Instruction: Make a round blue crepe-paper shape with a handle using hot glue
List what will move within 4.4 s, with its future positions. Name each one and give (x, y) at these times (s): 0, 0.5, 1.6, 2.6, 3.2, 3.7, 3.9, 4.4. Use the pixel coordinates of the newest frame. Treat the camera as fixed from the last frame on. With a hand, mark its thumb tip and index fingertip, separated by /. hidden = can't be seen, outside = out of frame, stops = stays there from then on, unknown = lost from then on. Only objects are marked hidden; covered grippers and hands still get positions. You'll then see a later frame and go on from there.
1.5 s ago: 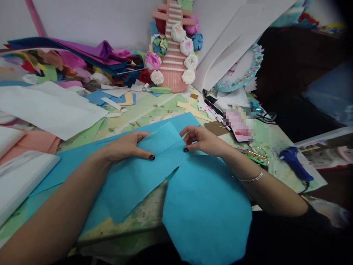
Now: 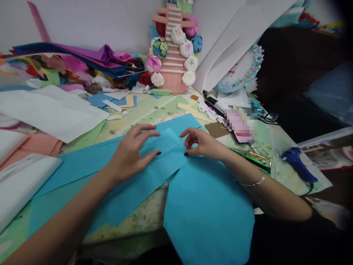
rectangular blue crepe-paper piece: (152, 173) (157, 161) (161, 155) (160, 153) (162, 157) (148, 181) (147, 181) (145, 175)
left hand: (160, 153)/(163, 139) (177, 187)/(184, 166) (175, 178)/(185, 161) (177, 186)/(186, 151) (173, 184)/(182, 152) (175, 149)/(179, 145) (171, 145)/(177, 146) (174, 145)/(177, 146)
right hand: (186, 155)/(182, 139) (187, 155)/(183, 141) (189, 160)/(182, 137) (189, 161)/(182, 137) (189, 163)/(182, 138) (188, 163)/(186, 142) (187, 164)/(188, 150) (186, 164)/(188, 158)

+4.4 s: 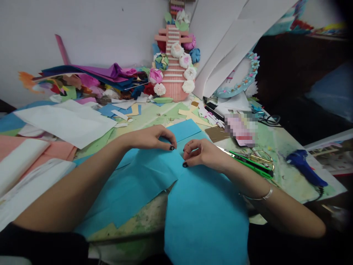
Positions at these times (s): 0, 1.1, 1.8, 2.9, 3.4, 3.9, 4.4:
round blue crepe-paper shape with white handle: (207, 215) (206, 214) (207, 212) (216, 166) (199, 142) (191, 152) (192, 154)
rectangular blue crepe-paper piece: (146, 177) (148, 173) (148, 168) (173, 107) (145, 119) (140, 164) (133, 163)
left hand: (173, 149)/(176, 150) (167, 148)/(173, 141) (167, 148)/(173, 136) (159, 115)/(150, 110) (127, 126)/(138, 132) (127, 169)/(121, 156) (142, 217)/(139, 190)
right hand: (184, 166)/(186, 160) (186, 167)/(188, 167) (181, 170)/(188, 165) (206, 130)/(217, 133) (170, 163)/(168, 164) (165, 194)/(162, 189) (169, 204)/(159, 192)

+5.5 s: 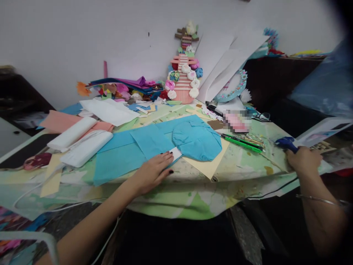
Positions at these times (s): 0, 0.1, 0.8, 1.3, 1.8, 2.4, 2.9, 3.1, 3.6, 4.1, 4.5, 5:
blue hot glue gun: hidden hidden hidden (241, 111) (203, 139) (201, 145) (200, 145) (198, 146) (193, 152) (189, 157) (187, 160) (188, 157)
left hand: (171, 168)/(174, 158) (169, 161)/(172, 156) (176, 154)/(170, 150) (179, 150)/(172, 147) (185, 166)/(183, 152) (187, 169)/(182, 153) (178, 166)/(177, 159) (174, 166)/(175, 161) (165, 168)/(169, 165) (165, 169)/(168, 166) stops

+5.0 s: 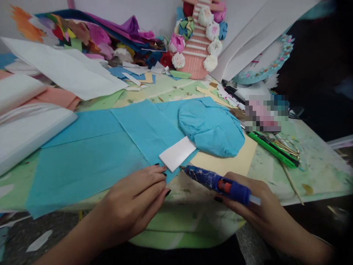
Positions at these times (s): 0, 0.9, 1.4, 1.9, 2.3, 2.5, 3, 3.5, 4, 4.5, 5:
round blue crepe-paper shape with white handle: (211, 128) (211, 128) (211, 128) (211, 128) (212, 123) (212, 122) (211, 122) (211, 121) (211, 118) (211, 120) (209, 112)
rectangular blue crepe-paper piece: (149, 132) (149, 132) (149, 132) (151, 126) (152, 127) (151, 126) (150, 128) (149, 127) (150, 127) (149, 125) (151, 121)
blue hot glue gun: (220, 185) (259, 206) outside (334, 161) stops
left hand: (163, 191)/(171, 187) (170, 184)/(172, 157) (175, 177)/(175, 155) (177, 172)/(184, 156) (183, 169)/(184, 159) (179, 169)/(184, 158) (186, 162)/(182, 159) (183, 160)/(181, 161) (181, 161)/(180, 161) (180, 161)/(180, 155) (181, 152)/(181, 148)
right hand: (221, 197)/(224, 200) (246, 205)/(240, 186) outside unknown

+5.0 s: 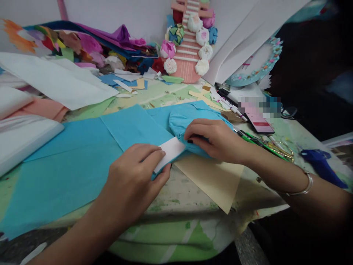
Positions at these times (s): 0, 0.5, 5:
round blue crepe-paper shape with white handle: (199, 117) (202, 117) (199, 131)
rectangular blue crepe-paper piece: (137, 130) (137, 128) (135, 141)
blue hot glue gun: (322, 165) (322, 165) (224, 162)
left hand: (166, 162)/(166, 158) (168, 162)/(168, 157) (151, 203)/(154, 202)
right hand: (193, 139)/(186, 144) (194, 148)/(189, 146) (211, 180)/(226, 180)

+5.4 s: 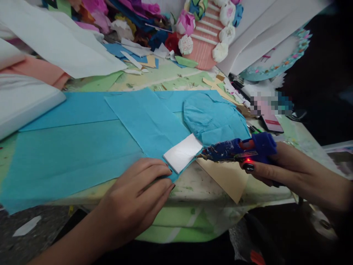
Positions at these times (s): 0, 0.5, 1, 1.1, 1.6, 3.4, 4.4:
blue hot glue gun: (242, 150) (246, 145) (239, 154) (243, 149) (246, 149) hidden (346, 164)
left hand: (166, 188)/(171, 186) (167, 187)/(172, 185) (168, 187)/(172, 186) (167, 187)/(172, 186) (168, 186)/(173, 185) (182, 173)/(176, 164) (191, 157)/(176, 148)
right hand: (245, 164)/(251, 170) (247, 160)/(264, 172) (241, 169)/(254, 174) (243, 165)/(250, 170) (249, 164)/(256, 171) unknown

